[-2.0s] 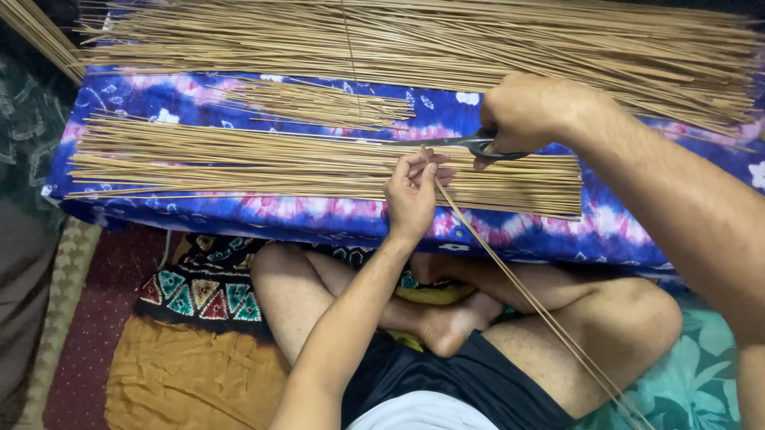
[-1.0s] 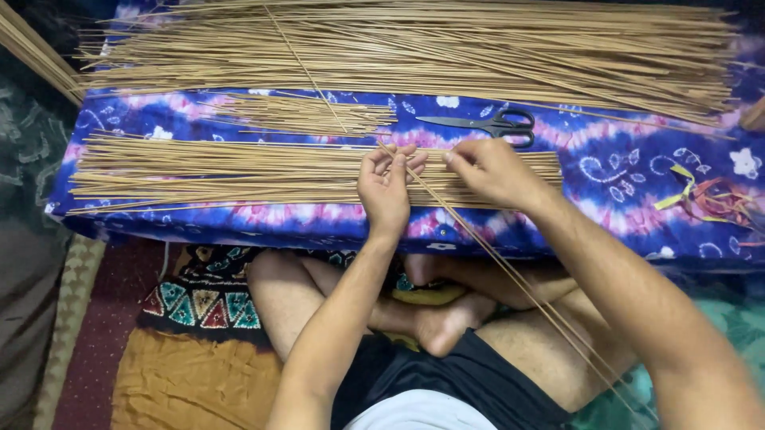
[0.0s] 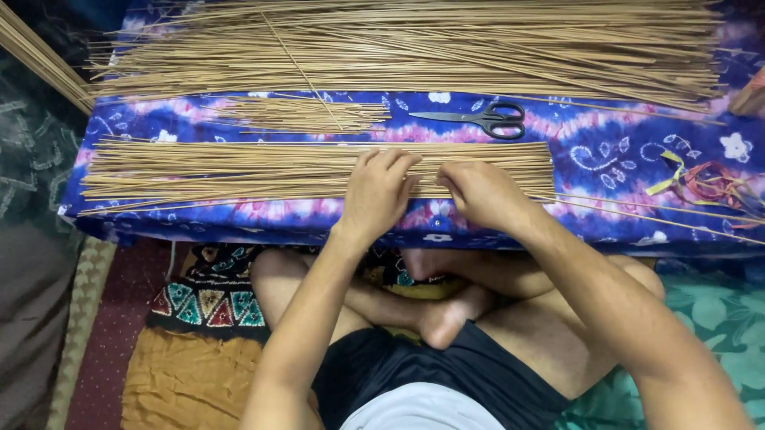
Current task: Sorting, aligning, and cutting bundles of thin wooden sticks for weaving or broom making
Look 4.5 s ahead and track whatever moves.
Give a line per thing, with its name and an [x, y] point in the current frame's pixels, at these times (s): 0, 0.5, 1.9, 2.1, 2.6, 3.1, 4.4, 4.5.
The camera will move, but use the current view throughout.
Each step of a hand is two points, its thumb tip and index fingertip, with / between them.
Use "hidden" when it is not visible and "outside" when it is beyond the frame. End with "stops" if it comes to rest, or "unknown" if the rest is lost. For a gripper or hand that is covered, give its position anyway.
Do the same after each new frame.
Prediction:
pair of thin wooden sticks: [538, 197] [533, 185] [322, 149] [321, 149] [321, 151] [321, 151] hidden hidden
left hand: [419, 178]/[422, 158] [372, 171]/[375, 175] [386, 163]/[385, 163] [383, 159]/[384, 159] [380, 160]/[380, 160] [375, 162]/[372, 162] [377, 161]/[377, 158] [377, 161]/[377, 158]
right hand: [447, 184]/[446, 186] [488, 184]/[484, 184] [541, 170]/[534, 168] [570, 167]/[554, 156] [557, 161]/[563, 151] [554, 164]/[555, 153] [555, 208]/[564, 169] [555, 207]/[563, 171]

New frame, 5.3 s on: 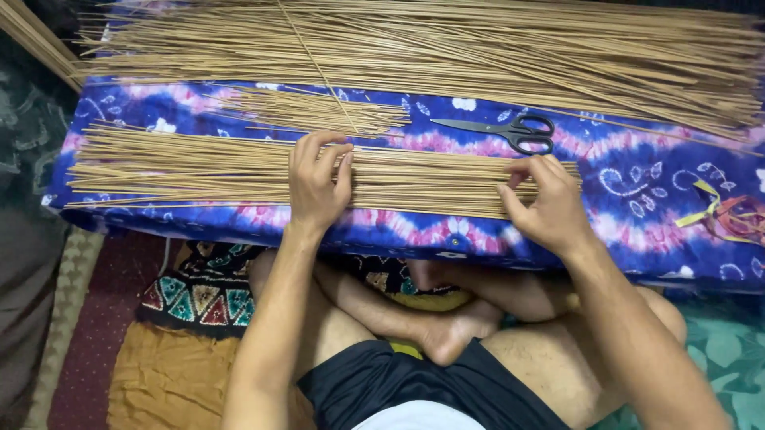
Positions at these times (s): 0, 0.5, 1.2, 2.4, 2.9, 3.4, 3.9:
short thin stick piece: [317, 66] [317, 65] [306, 73] [309, 92] hidden hidden hidden
right hand: [502, 189]/[504, 173] [368, 132]/[378, 130] [371, 133]/[382, 132] [376, 109]/[380, 105] [405, 95]/[410, 95] [402, 91]/[410, 91] [405, 96]/[411, 87]

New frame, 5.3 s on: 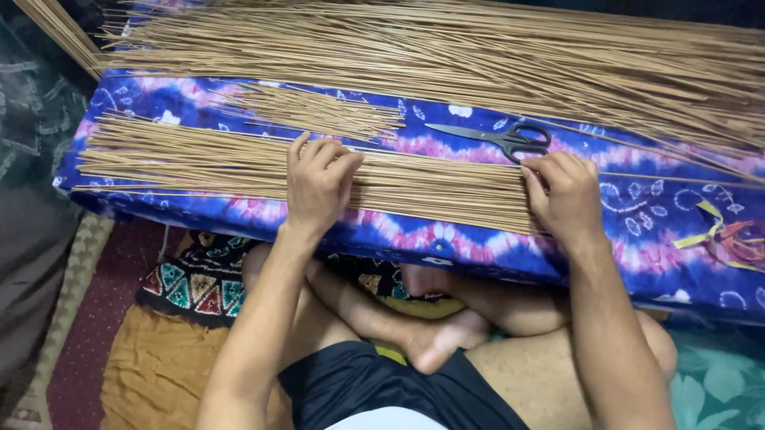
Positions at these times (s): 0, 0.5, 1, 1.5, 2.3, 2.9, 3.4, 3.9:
long thin wooden stick: [400, 153] [367, 163] [334, 167] [308, 145] [306, 155] [308, 156] [309, 152] [321, 166]
left hand: [359, 159]/[361, 160] [431, 162]/[434, 166] [461, 182]/[464, 187] [431, 157]/[434, 160] [422, 182]/[424, 174] [417, 175]/[418, 171] [414, 168]/[420, 167] [429, 173]/[444, 165]
right hand: [524, 172]/[523, 167] [539, 175]/[540, 170] [500, 196]/[498, 193] [576, 183]/[573, 176] [583, 187]/[581, 180] [581, 188]/[578, 180] [582, 188]/[579, 182] [615, 164]/[639, 153]

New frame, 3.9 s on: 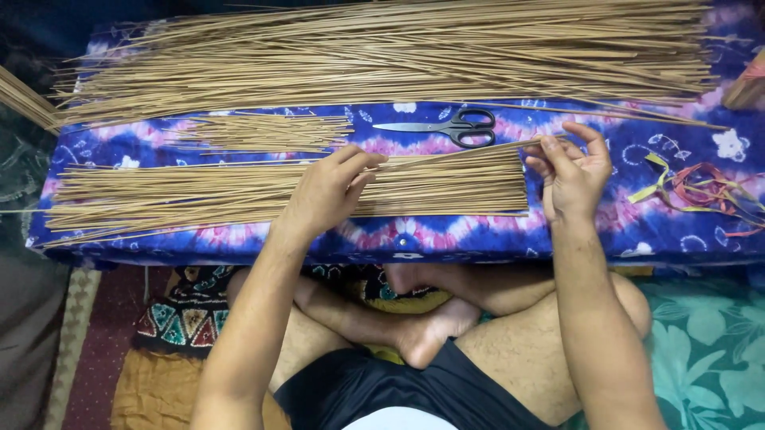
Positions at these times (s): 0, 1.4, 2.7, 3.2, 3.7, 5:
long thin wooden stick: [269, 185] [268, 200] [311, 200] [380, 211] [397, 209] [404, 211]
left hand: [370, 176]/[381, 166] [394, 190]/[396, 195] [347, 195]/[349, 198] [370, 207]/[372, 196] [380, 204]/[385, 189] [383, 205]/[389, 183]
right hand: [551, 141]/[571, 127] [460, 186]/[452, 160] [465, 197]/[458, 195] [436, 224]/[433, 215] [424, 218]/[413, 211] [435, 231]/[424, 217]

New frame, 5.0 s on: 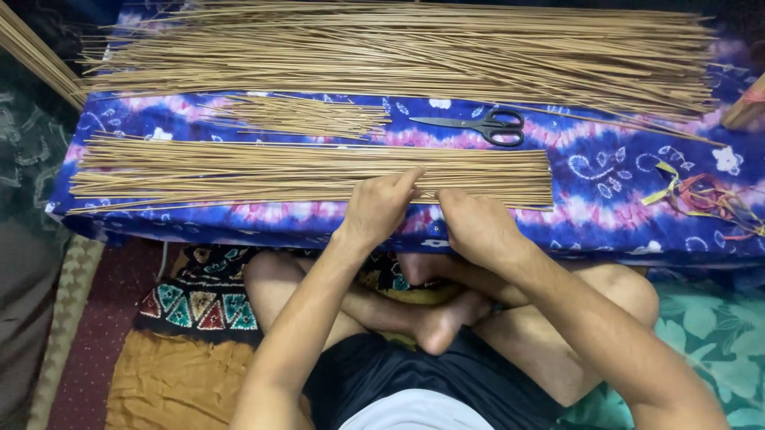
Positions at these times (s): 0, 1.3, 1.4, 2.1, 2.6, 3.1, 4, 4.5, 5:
black-handled scissors: [476, 125] [476, 125] [476, 125] [482, 122] [469, 128] [421, 151] [413, 145] stops
long thin wooden stick: [430, 198] [428, 198] [426, 198] [420, 197] [421, 206] stops
left hand: [412, 191]/[422, 169] [394, 160]/[388, 153] [388, 157]/[381, 149] [389, 158]/[382, 150] [385, 161]/[379, 153] [387, 163]/[382, 157] [390, 164]/[387, 158] stops
right hand: [457, 219]/[447, 206] [442, 207]/[425, 196] [445, 204]/[434, 193] [514, 134]/[517, 119] [496, 149]/[503, 131] [433, 179]/[465, 159] [435, 168]/[460, 148] [437, 172]/[463, 146] [437, 175]/[464, 146]

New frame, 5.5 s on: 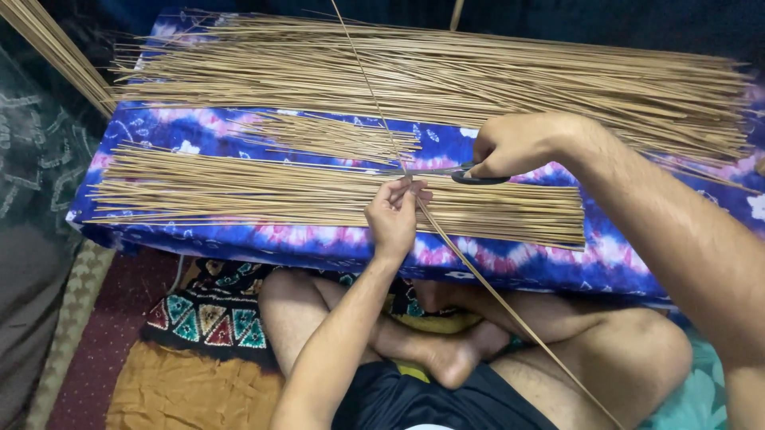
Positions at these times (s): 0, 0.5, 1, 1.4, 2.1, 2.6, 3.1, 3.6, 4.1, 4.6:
black-handled scissors: [445, 172] [441, 165] [443, 165] [452, 158] [491, 157] stops
long thin wooden stick: [441, 233] [440, 231] [441, 233] [506, 308] [513, 315] [543, 283] [578, 254] [572, 236] [559, 232] [428, 201]
left hand: [414, 188]/[410, 182] [413, 188]/[410, 181] [413, 190]/[410, 183] [414, 188]/[410, 181] [410, 183]/[402, 174] [348, 151]/[340, 147] [369, 163]/[338, 138] [425, 208]/[423, 210] [454, 220]/[450, 222] [419, 210]/[420, 206]
right hand: [476, 175]/[494, 182] [459, 175]/[487, 168] [479, 159]/[483, 160] [469, 165]/[486, 151] [495, 171]/[507, 153] [487, 245]/[488, 267] [496, 222]/[494, 228] [499, 226]/[495, 224] [473, 226]/[480, 230] [517, 219]/[519, 220]

